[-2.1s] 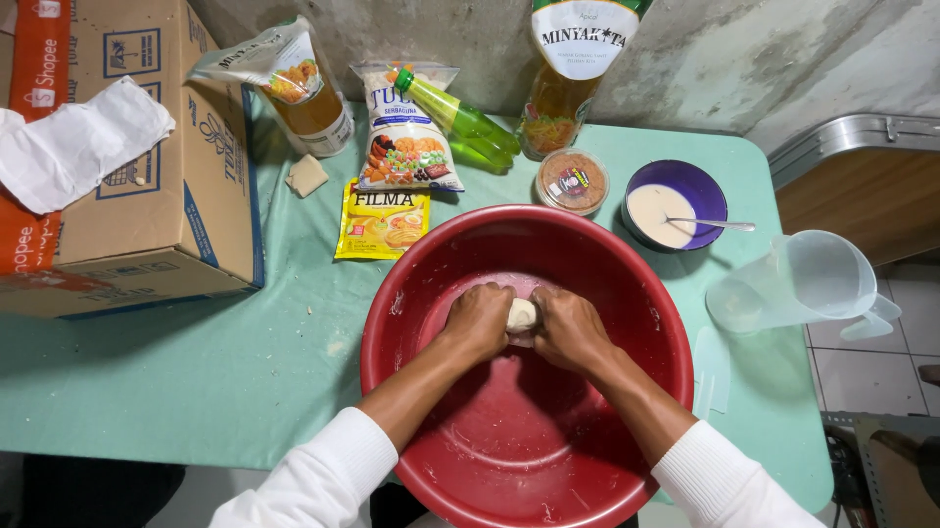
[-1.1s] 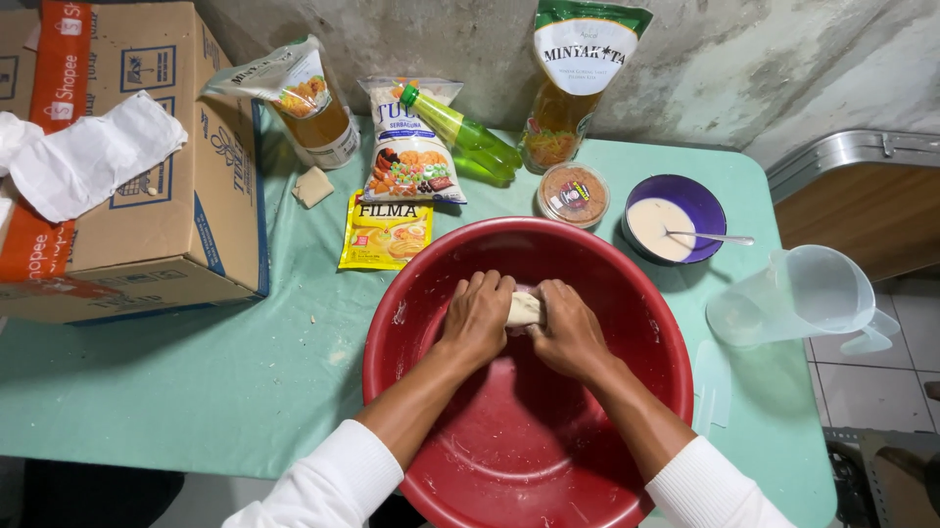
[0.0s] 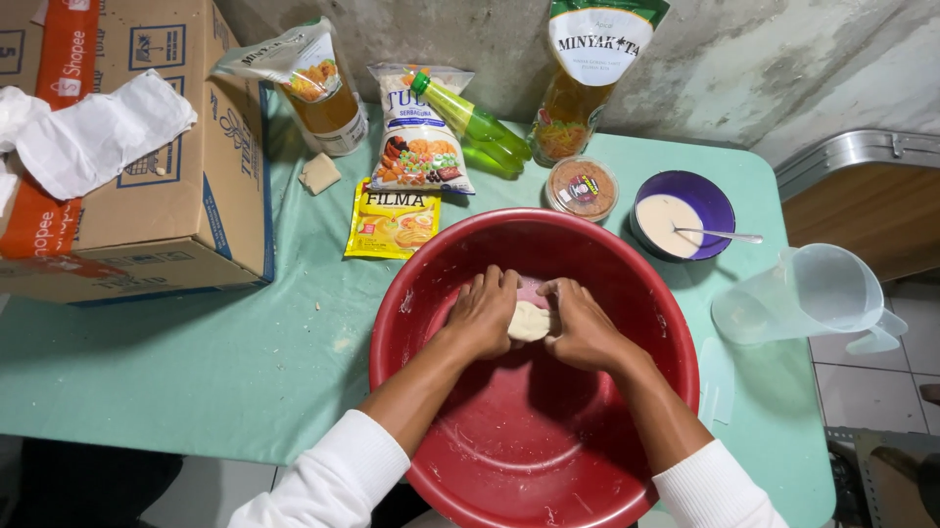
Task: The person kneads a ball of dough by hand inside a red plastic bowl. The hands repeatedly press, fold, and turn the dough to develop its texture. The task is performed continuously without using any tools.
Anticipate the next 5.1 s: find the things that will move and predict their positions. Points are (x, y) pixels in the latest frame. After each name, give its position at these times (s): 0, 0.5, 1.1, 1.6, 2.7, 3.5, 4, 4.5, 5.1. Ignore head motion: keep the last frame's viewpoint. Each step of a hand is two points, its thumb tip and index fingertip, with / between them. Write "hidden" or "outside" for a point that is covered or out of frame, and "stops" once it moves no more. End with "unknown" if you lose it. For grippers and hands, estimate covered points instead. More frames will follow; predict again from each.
ball of pale dough: (529, 321) (530, 328) (529, 325) (527, 308) hidden (527, 323) (543, 302) (542, 323) (537, 304)
left hand: (501, 344)/(516, 287) (522, 350)/(513, 322) (523, 356)/(520, 307) (498, 317)/(501, 298) (474, 301)/(467, 297) (527, 353)/(517, 318) (522, 318)/(532, 291) (542, 368)/(532, 307) (514, 325)/(519, 292)
right hand: (549, 346)/(542, 294) (547, 349)/(543, 332) (529, 360)/(526, 300) (549, 323)/(545, 302) (492, 326)/(496, 311) (518, 351)/(517, 301) (546, 328)/(537, 286) (537, 360)/(532, 295) (547, 327)/(537, 293)

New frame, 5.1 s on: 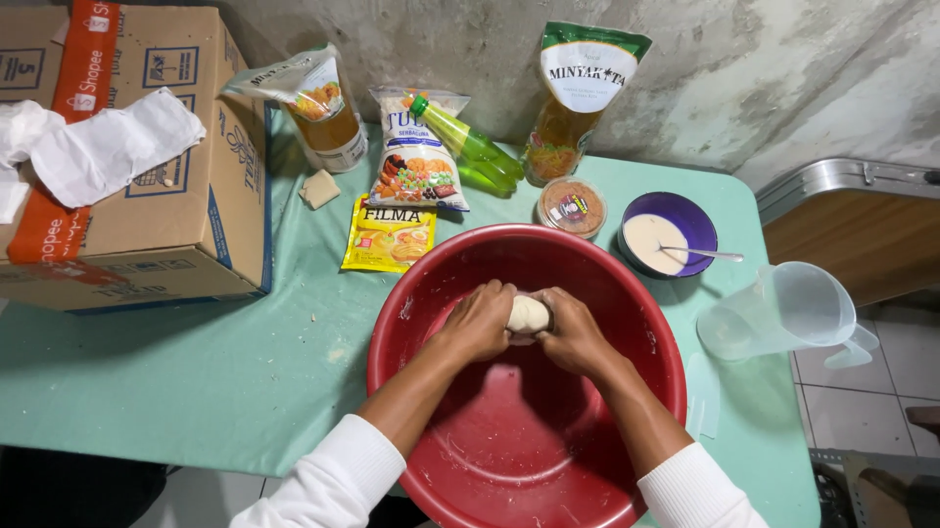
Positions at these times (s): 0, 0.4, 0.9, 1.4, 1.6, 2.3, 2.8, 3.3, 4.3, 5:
ball of pale dough: (527, 315) (519, 343) (521, 321) (523, 333) (520, 341) (516, 311) (518, 323) (527, 322) (522, 319) (519, 312)
left hand: (505, 335)/(510, 303) (510, 376)/(507, 319) (502, 336)/(512, 307) (522, 373)/(523, 332) (507, 368)/(520, 324) (514, 352)/(514, 298) (505, 346)/(506, 311) (514, 341)/(515, 295) (519, 356)/(515, 301) (494, 321)/(507, 295)
right hand: (537, 338)/(528, 304) (515, 382)/(509, 327) (533, 344)/(529, 314) (519, 365)/(523, 317) (534, 358)/(535, 338) (517, 343)/(518, 294) (534, 339)/(533, 323) (537, 336)/(543, 293) (525, 345)/(530, 302) (532, 331)/(536, 310)

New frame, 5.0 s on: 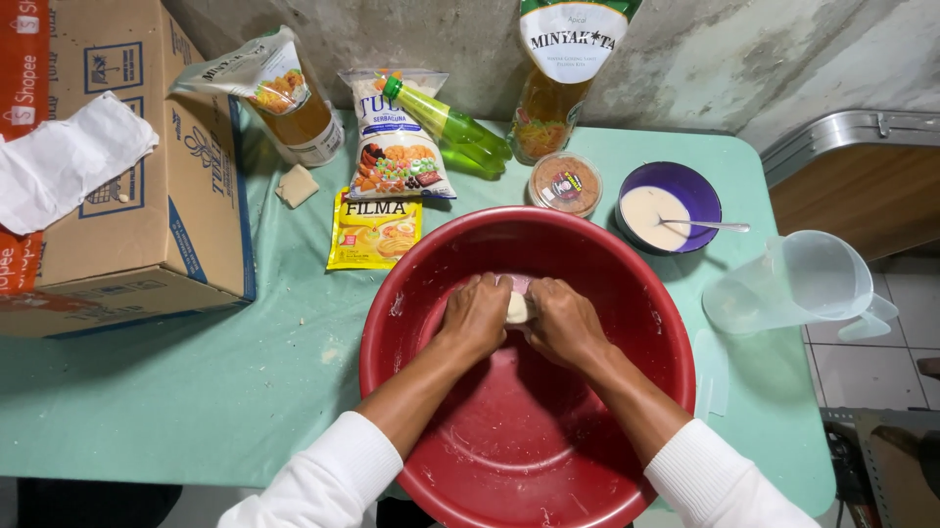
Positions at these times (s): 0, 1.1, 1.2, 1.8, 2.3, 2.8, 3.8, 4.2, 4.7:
ball of pale dough: (515, 308) (522, 301) (522, 307) (517, 321) (519, 303) (537, 301) (527, 293) (520, 324) (518, 315)
left hand: (490, 320)/(501, 292) (493, 314)/(505, 282) (509, 335)/(508, 282) (498, 334)/(499, 321) (515, 332)/(508, 275) (525, 281)/(522, 313) (539, 297)/(504, 264) (521, 374)/(514, 309) (500, 325)/(511, 298)
right hand: (530, 327)/(532, 305) (535, 322)/(531, 289) (528, 342)/(529, 291) (529, 345)/(530, 318) (533, 337)/(538, 292) (551, 258)/(560, 285) (521, 291)/(541, 333) (504, 341)/(507, 301) (532, 317)/(528, 297)

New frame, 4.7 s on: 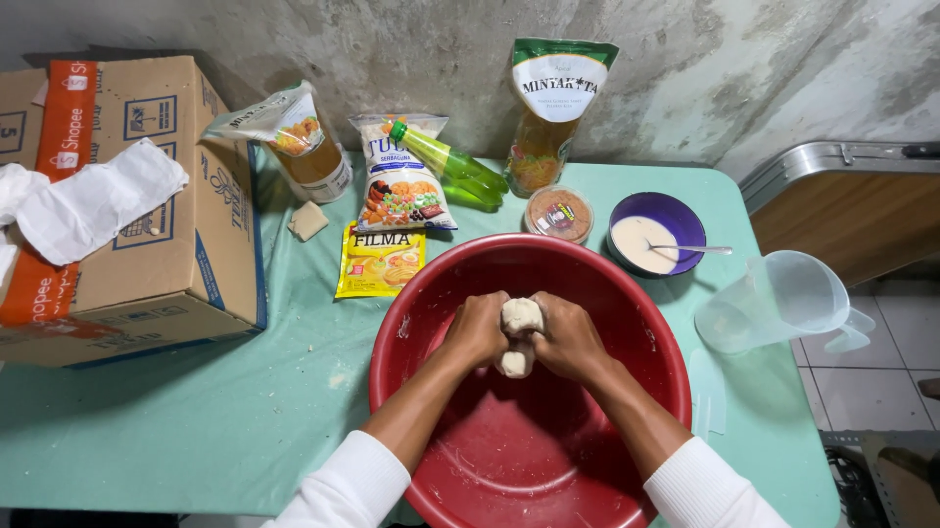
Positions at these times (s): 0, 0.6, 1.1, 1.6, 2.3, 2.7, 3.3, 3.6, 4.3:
left hand: (501, 342)/(511, 317) (500, 338)/(517, 322) (511, 342)/(525, 322) (525, 346)/(523, 309) (519, 385)/(516, 322) (501, 348)/(508, 328) (518, 365)/(513, 314) (514, 389)/(515, 327) (525, 382)/(516, 323)
right hand: (532, 334)/(527, 316) (544, 339)/(532, 322) (544, 334)/(534, 296) (534, 343)/(527, 317) (529, 361)/(531, 323) (541, 339)/(532, 330) (525, 340)/(518, 305) (525, 367)/(519, 322) (510, 370)/(512, 318)

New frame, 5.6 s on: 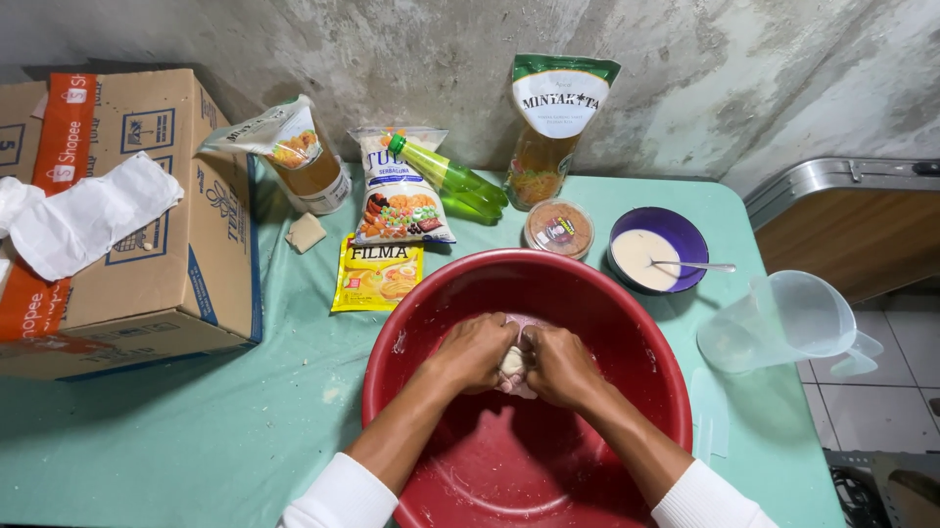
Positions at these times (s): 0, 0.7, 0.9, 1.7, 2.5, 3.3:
ball of pale dough: (511, 362) (513, 342) (516, 346) (512, 353) (511, 357) (515, 342)
left hand: (504, 391)/(507, 342) (509, 377)/(507, 322) (513, 378)/(508, 328) (508, 388)/(507, 330) (510, 392)/(493, 309) (525, 358)/(501, 340)
right hand: (541, 371)/(526, 360) (515, 372)/(516, 317) (531, 363)/(525, 333) (516, 385)/(514, 333) (512, 384)/(512, 325) (535, 354)/(532, 339)

